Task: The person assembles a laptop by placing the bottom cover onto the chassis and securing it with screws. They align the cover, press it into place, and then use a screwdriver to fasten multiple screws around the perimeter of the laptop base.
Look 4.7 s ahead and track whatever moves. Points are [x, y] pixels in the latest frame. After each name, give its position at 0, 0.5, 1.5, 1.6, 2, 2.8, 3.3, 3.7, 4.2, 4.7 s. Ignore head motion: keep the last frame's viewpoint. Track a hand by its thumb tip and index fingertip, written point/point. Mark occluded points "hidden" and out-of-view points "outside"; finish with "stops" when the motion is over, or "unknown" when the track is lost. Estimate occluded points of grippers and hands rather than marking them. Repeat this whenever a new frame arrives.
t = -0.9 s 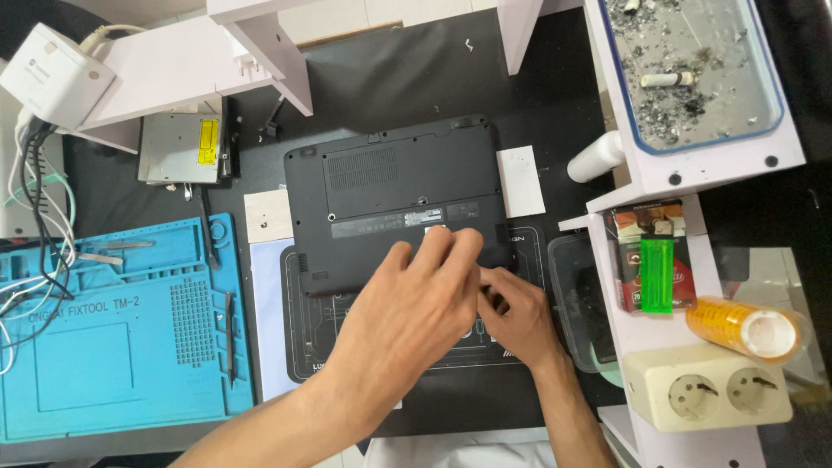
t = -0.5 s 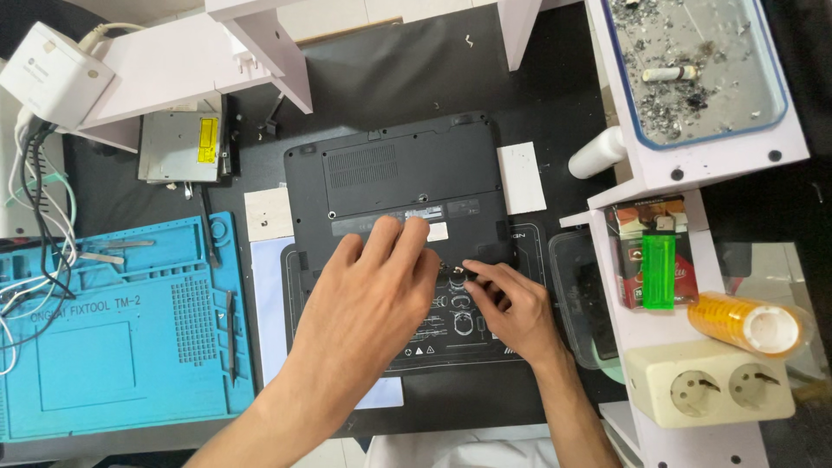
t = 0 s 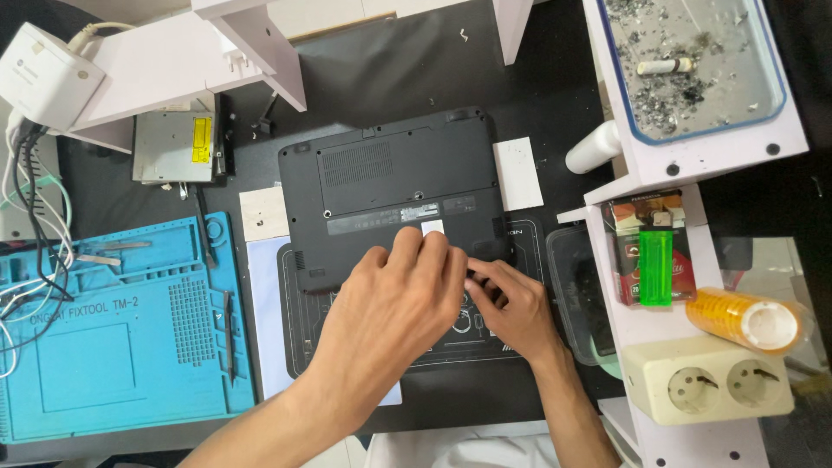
left hand: [412, 281]/[416, 280] [426, 295]/[422, 304] [422, 297]/[417, 300] [439, 291]/[443, 269] [399, 285]/[402, 269] [411, 289]/[421, 271] [435, 278]/[434, 271] [437, 280]/[440, 269] [424, 269]/[430, 259] [420, 271]/[421, 270]
right hand: [469, 283]/[467, 259] [476, 290]/[475, 277] [474, 292]/[465, 270] [475, 292]/[472, 270] [464, 284]/[463, 272] [463, 286]/[460, 280] [471, 296]/[472, 289] stops

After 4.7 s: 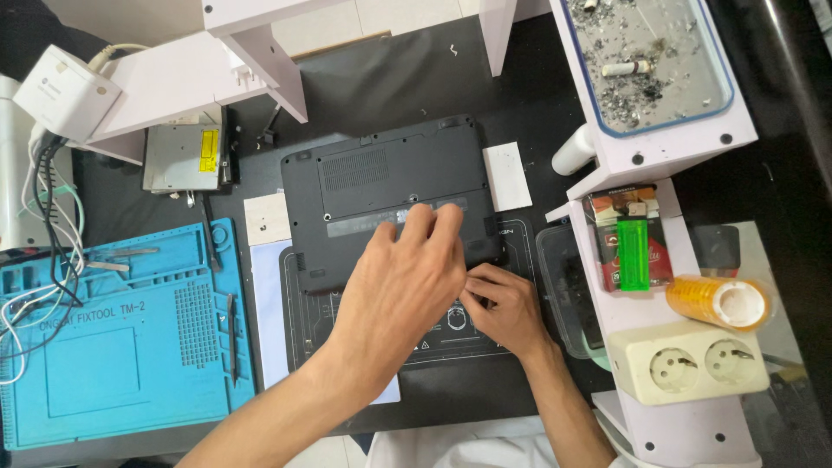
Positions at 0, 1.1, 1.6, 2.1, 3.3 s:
left hand: [412, 261]/[413, 260] [417, 265]/[417, 262] [415, 274]/[412, 277] [445, 282]/[440, 277] [429, 277]/[423, 276]

